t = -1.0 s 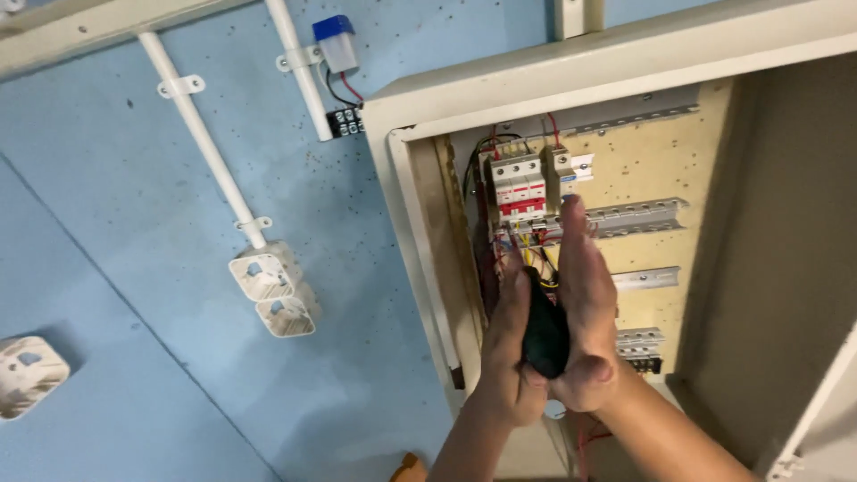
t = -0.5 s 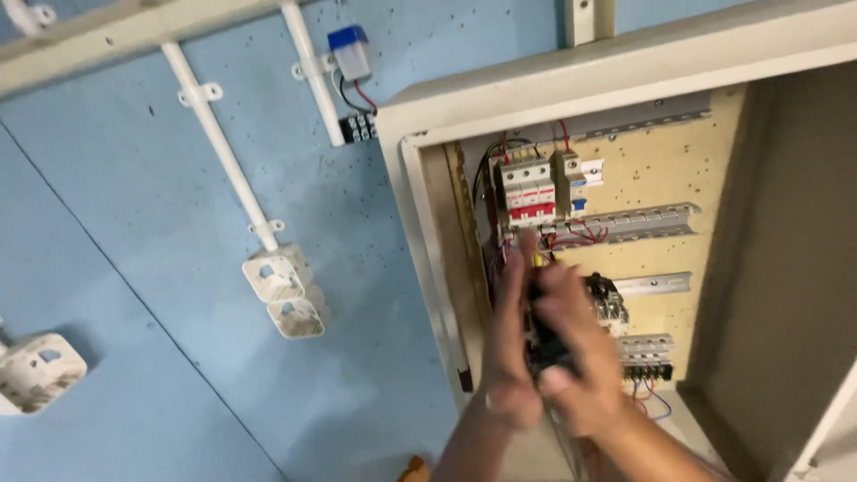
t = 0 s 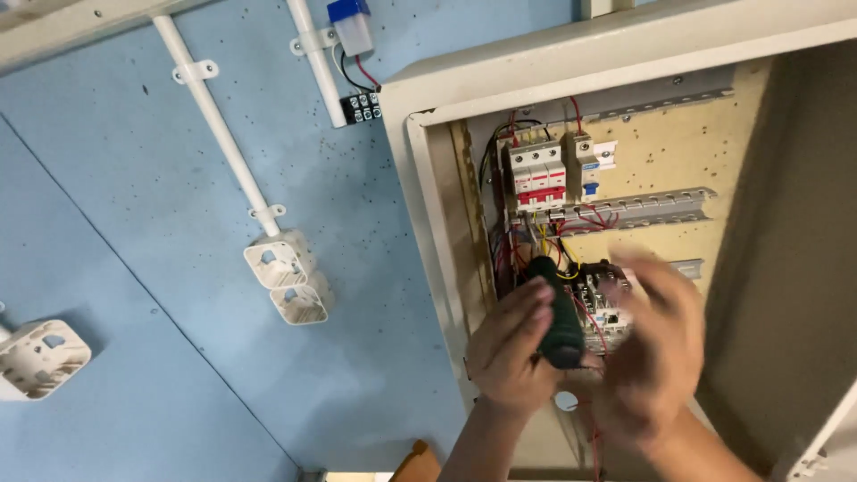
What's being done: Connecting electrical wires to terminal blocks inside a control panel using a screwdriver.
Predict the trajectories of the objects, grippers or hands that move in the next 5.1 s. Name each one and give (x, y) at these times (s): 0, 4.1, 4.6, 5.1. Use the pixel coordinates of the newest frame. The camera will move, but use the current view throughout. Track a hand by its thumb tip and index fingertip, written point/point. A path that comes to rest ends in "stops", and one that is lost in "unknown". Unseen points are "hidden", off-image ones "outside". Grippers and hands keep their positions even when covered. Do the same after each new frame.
green-handled screwdriver: (553, 305) hidden hidden (578, 457)
right hand: (639, 402)/(598, 280) (512, 237)/(511, 229) (519, 237)/(519, 235) (614, 465)/(596, 419)

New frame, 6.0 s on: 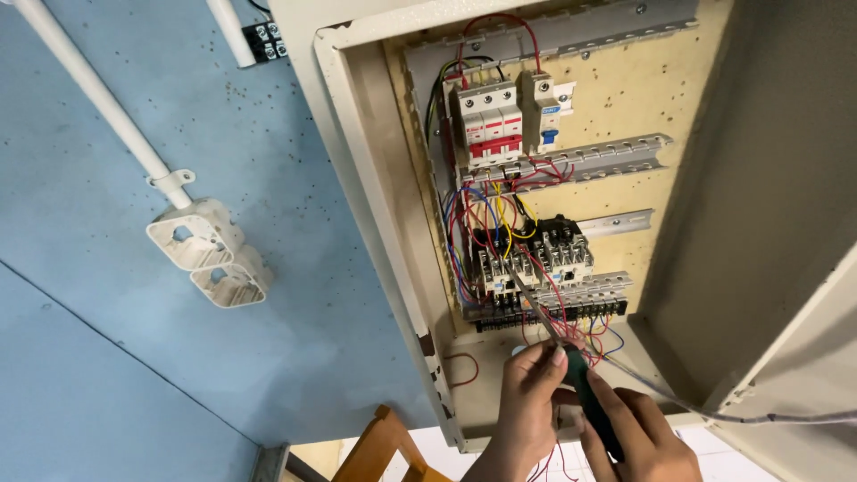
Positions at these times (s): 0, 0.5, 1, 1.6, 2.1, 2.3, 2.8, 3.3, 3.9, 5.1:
left hand: (565, 350)/(578, 349) (569, 353)/(583, 348) (573, 360)/(581, 353) (559, 361)/(579, 359) (548, 354)/(579, 350) (577, 372)/(580, 348) (577, 367)/(593, 353) (561, 361)/(575, 353) (570, 359)/(576, 352) (559, 358)/(572, 351)
right hand: (588, 417)/(596, 374) (587, 415)/(597, 377) (581, 418)/(583, 403) (560, 432)/(574, 427) (579, 464)/(581, 419) (565, 455)/(582, 399) (595, 431)/(587, 400) (566, 454)/(604, 395) (580, 433)/(599, 400) (571, 438)/(595, 416)

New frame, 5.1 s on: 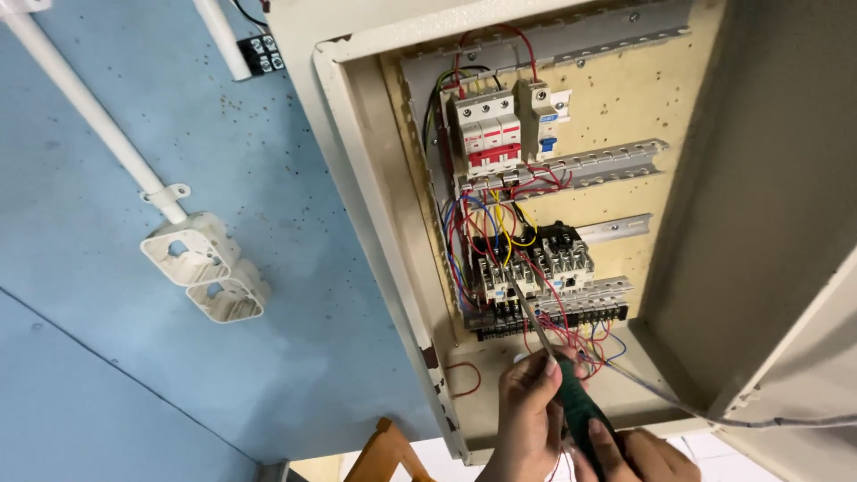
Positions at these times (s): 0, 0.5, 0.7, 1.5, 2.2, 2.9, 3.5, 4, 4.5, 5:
green-handled screwdriver: (562, 370) (561, 376) (562, 366) (575, 352) (556, 368) (544, 371) stops
left hand: (560, 362)/(573, 355) (541, 343)/(568, 349) (546, 329)/(561, 344) (564, 357)/(550, 348) (552, 372)/(555, 352) (538, 370)/(546, 356) stops
right hand: (576, 443)/(598, 420) (575, 429)/(583, 442) (576, 439)/(582, 400) (583, 462)/(608, 406) (578, 454)/(588, 436) (567, 450)/(579, 427) (560, 457)/(557, 413) (568, 438)/(564, 398) (562, 448)/(555, 406) (562, 446)/(556, 403)

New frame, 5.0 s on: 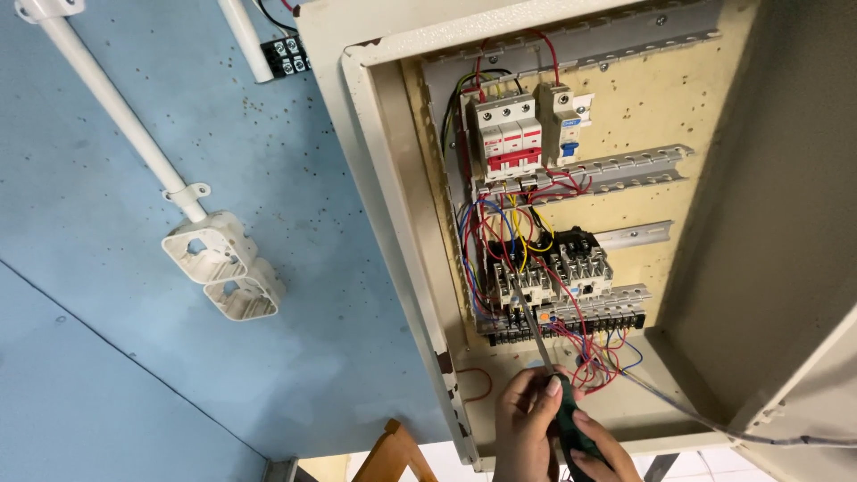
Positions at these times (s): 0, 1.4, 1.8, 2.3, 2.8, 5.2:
green-handled screwdriver: (561, 386) (560, 383) (559, 402) (538, 389) (557, 391) hidden
left hand: (559, 380)/(565, 373) (550, 374)/(571, 361) (560, 382)/(577, 372) (527, 360)/(544, 362) (545, 376)/(564, 352) unknown
right hand: (577, 464)/(572, 419) (581, 446)/(587, 417) (570, 477)/(553, 476) (560, 471)/(541, 462) (553, 474)/(570, 442) (505, 255)/(525, 255)

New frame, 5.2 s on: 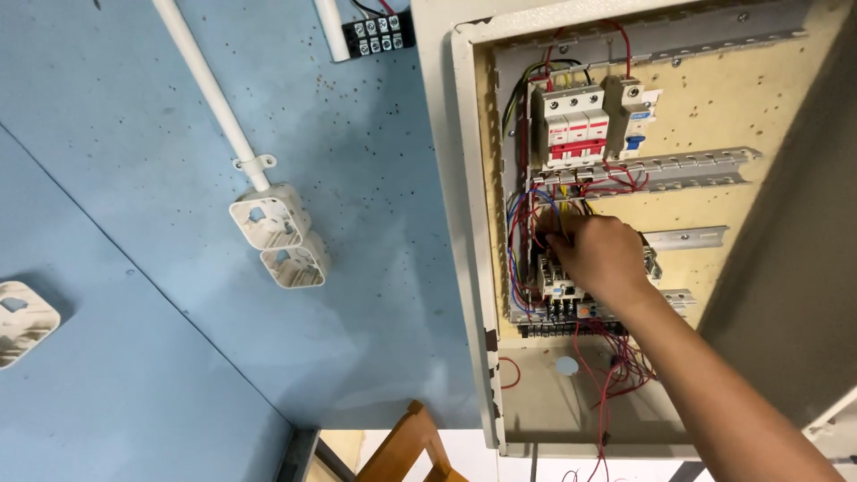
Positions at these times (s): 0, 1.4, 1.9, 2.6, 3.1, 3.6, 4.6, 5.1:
green-handled screwdriver: hidden (580, 426) (609, 354) (616, 354) (621, 348) (629, 342) (631, 342) (618, 351)
right hand: (549, 241)/(569, 243) (738, 395)/(702, 394) (612, 448)/(626, 404) (629, 427)/(647, 391) (643, 405)/(627, 403) (669, 411)/(647, 384) (652, 415)/(625, 386) (636, 451)/(610, 411)

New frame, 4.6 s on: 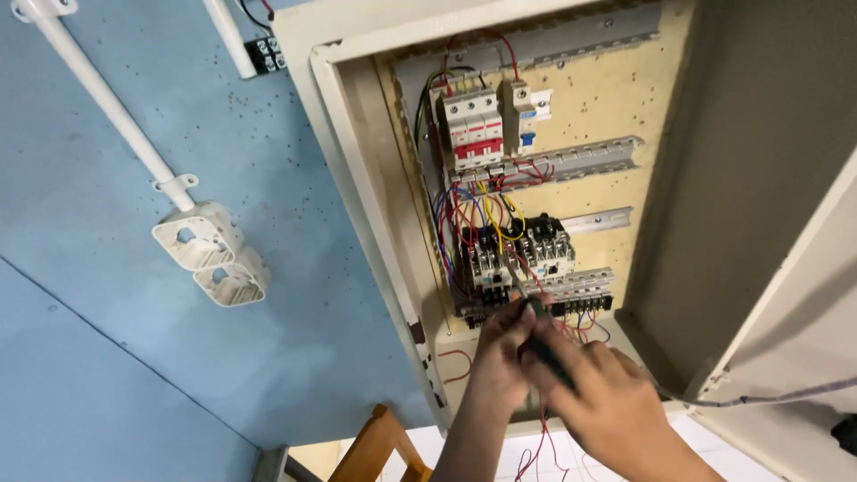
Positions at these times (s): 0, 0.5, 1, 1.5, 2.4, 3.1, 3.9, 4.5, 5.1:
green-handled screwdriver: (538, 319) (526, 328) (520, 325) (521, 322) (522, 321) (528, 314) (536, 390) (516, 374) (522, 372)
left hand: (531, 315)/(542, 304) (520, 324)/(545, 307) (522, 323)/(544, 312) (510, 317)/(516, 319) (510, 318)/(531, 298) (520, 325)/(540, 301) (537, 401)/(545, 382) (521, 376)/(526, 367) (512, 362)/(523, 365)
right hand: (558, 381)/(533, 358) (543, 413)/(521, 382) (526, 409)/(517, 374) (521, 382)/(549, 344) (510, 395)/(546, 351) (549, 372)/(535, 347) (562, 446)/(543, 428) (535, 422)/(513, 404) (524, 437)/(550, 403)

